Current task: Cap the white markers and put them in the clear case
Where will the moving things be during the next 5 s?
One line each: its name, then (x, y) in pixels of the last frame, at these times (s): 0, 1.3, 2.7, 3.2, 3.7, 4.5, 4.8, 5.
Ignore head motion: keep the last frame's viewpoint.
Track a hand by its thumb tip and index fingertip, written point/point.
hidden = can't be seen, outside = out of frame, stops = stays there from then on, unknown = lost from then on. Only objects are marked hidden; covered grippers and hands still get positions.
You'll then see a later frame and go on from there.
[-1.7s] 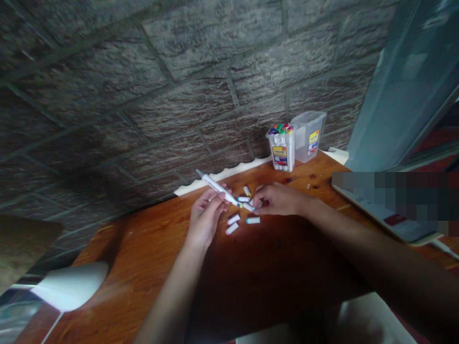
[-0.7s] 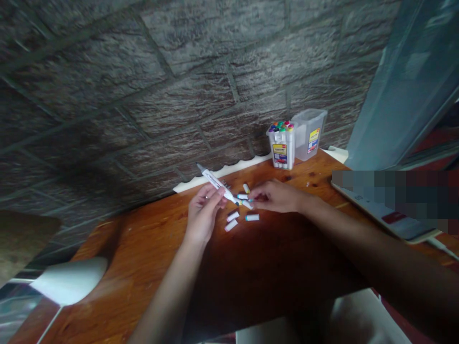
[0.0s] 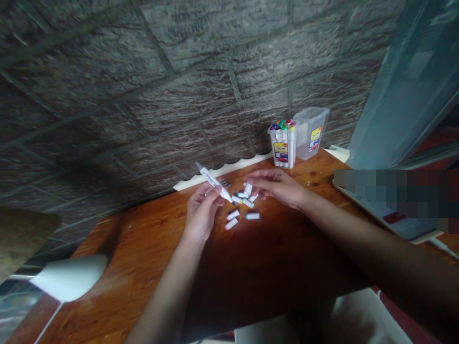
white marker with teal ends: (214, 183) (230, 186) (250, 195) (247, 198) (239, 218) (210, 212) (205, 205) (204, 205)
white cap with teal end: (247, 190) (245, 188) (259, 162) (250, 175) (238, 192) (188, 197) (184, 196) (181, 200)
white cap with teal end: (252, 216) (252, 216) (252, 216) (252, 216) (252, 216) (249, 213) (248, 212) (245, 201)
left hand: (223, 189)/(222, 185) (241, 199)/(238, 195) (252, 211)/(253, 206) (251, 210)/(255, 206) (236, 194)/(242, 205) (186, 188)/(201, 197) (173, 191)/(194, 195) (174, 193)/(189, 198)
right hand: (247, 183)/(243, 183) (248, 197)/(242, 188) (262, 157)/(260, 158) (250, 180)/(250, 175) (239, 197)/(236, 192) (245, 220)/(247, 217) (249, 216)/(246, 217) (244, 202)/(239, 200)

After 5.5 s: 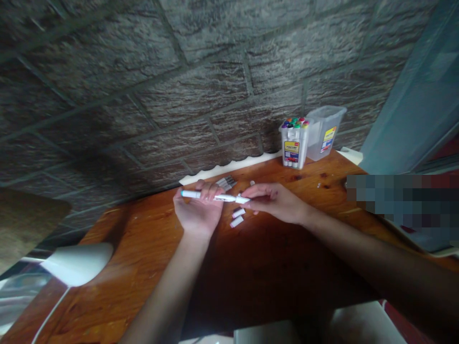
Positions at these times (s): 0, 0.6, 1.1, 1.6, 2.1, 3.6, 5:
white marker with teal ends: (212, 197) (241, 183) (253, 190) (233, 210) (226, 214) (235, 184) (262, 177)
white cap with teal end: (242, 200) (264, 176) (259, 173) (218, 191) (200, 194) (212, 183) (245, 198)
left hand: (181, 184)/(196, 192) (222, 182)/(229, 185) (254, 198)/(260, 202) (207, 179)/(230, 209) (195, 184)/(210, 212) (220, 181)/(219, 177) (253, 200)/(251, 192)
right hand: (246, 208)/(242, 199) (260, 182)/(259, 172) (257, 187)/(252, 173) (248, 197)/(244, 185) (242, 209)/(246, 216) (256, 179)/(262, 197) (279, 154)/(276, 164)

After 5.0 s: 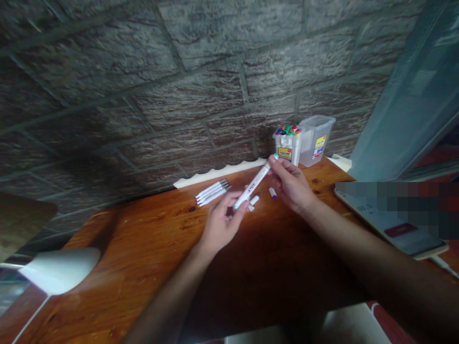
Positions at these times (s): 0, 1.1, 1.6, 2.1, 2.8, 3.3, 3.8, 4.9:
white marker with teal ends: (255, 183) (320, 94) (301, 126) hidden hidden hidden hidden hidden
clear case full of markers: (288, 145) (288, 145) (288, 145) (286, 153) (272, 148) (273, 149) (273, 149) (273, 144)
empty clear plastic case: (316, 140) (316, 140) (316, 140) (316, 140) (316, 140) (316, 140) (303, 144) (204, 175)
left hand: (247, 205)/(245, 197) (242, 207)/(250, 215) (244, 208)/(252, 217) (244, 208)/(251, 216) (245, 208)/(251, 219) (242, 209)/(247, 220) (245, 208)/(248, 219) (229, 192)/(206, 178)
right hand: (272, 161)/(270, 170) (332, 83)/(364, 58) (304, 109)/(304, 98) (289, 141)/(295, 125) (279, 145)/(276, 127) (281, 145)/(267, 124) (308, 145)/(302, 120) (264, 156)/(282, 139)

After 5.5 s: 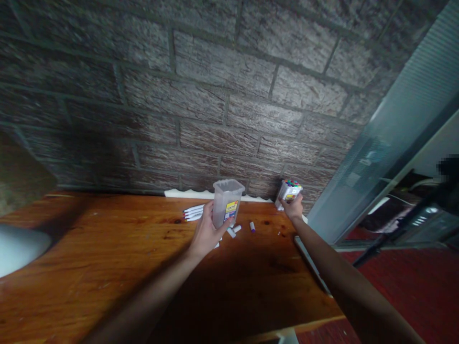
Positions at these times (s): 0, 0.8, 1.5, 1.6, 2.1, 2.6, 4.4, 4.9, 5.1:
empty clear plastic case: (227, 203) (269, 197) stops
white marker with yellow ends: (202, 216) (202, 216) hidden hidden hidden (208, 220) (217, 219) (221, 220) (222, 221)
white cap with purple end: (252, 227) (252, 227) (252, 227) (252, 227) (252, 227) hidden (243, 228) hidden hidden
left hand: (230, 219)/(218, 202) (230, 223)/(230, 208) unknown
right hand: (281, 199)/(296, 193) (262, 198)/(273, 192) (269, 205)/(270, 199) (267, 205)/(263, 204) (257, 211)/(256, 220) (243, 225)/(239, 223) (243, 229)/(238, 229) (240, 224)/(239, 223) (230, 235)/(233, 233)

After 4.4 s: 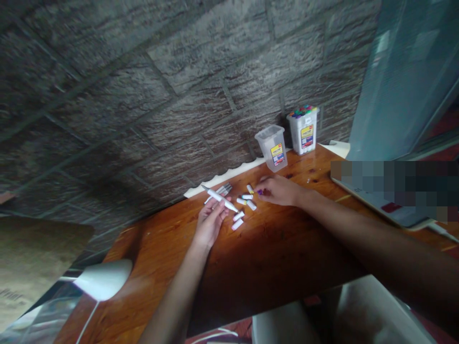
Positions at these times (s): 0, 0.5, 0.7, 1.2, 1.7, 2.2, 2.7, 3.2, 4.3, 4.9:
white marker with yellow ends: (222, 200) (225, 199) (224, 200) (236, 190) (247, 174) (251, 170) (256, 172) (253, 177) (239, 196) (210, 189)
white cap with yellow end: (242, 202) (242, 202) (240, 203) (237, 205) (234, 208) (225, 200) (230, 203) (223, 199) (233, 210) (221, 204)
left hand: (224, 202)/(224, 196) (225, 202)/(226, 198) (225, 203)/(228, 197) (235, 202)/(238, 199) (237, 209)/(240, 204) (228, 203)/(228, 197) (233, 206)/(231, 196) (222, 202)/(214, 200) (238, 211)/(236, 201) (221, 201)/(218, 196)
right hand: (260, 194)/(255, 196) (248, 193)/(249, 192) (238, 210)/(244, 206) (242, 204)/(247, 197) (246, 184)/(250, 177) (245, 186)/(248, 182) (245, 182)/(248, 181) (242, 182)/(247, 189) (237, 208)/(233, 204) (254, 176)/(252, 178)

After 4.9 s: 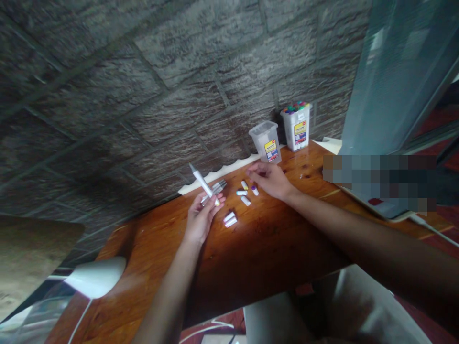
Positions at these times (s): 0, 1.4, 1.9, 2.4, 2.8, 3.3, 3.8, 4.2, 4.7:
white marker with yellow ends: (205, 186) (217, 194) (221, 195) (224, 196) (225, 198) (225, 199) (217, 212) (214, 212) (215, 209)
white cap with yellow end: (245, 185) hidden hidden (243, 187) (243, 175) (236, 191) (226, 209) stops
left hand: (216, 198)/(213, 193) (216, 196)/(218, 202) unknown
right hand: (249, 173)/(247, 175) (247, 193)/(246, 191) (245, 198)/(246, 198) (243, 188)/(239, 185) (244, 170)/(245, 169) (237, 189)/(236, 187) (229, 212)/(231, 203) (237, 175)/(244, 188) (237, 179)/(244, 191)

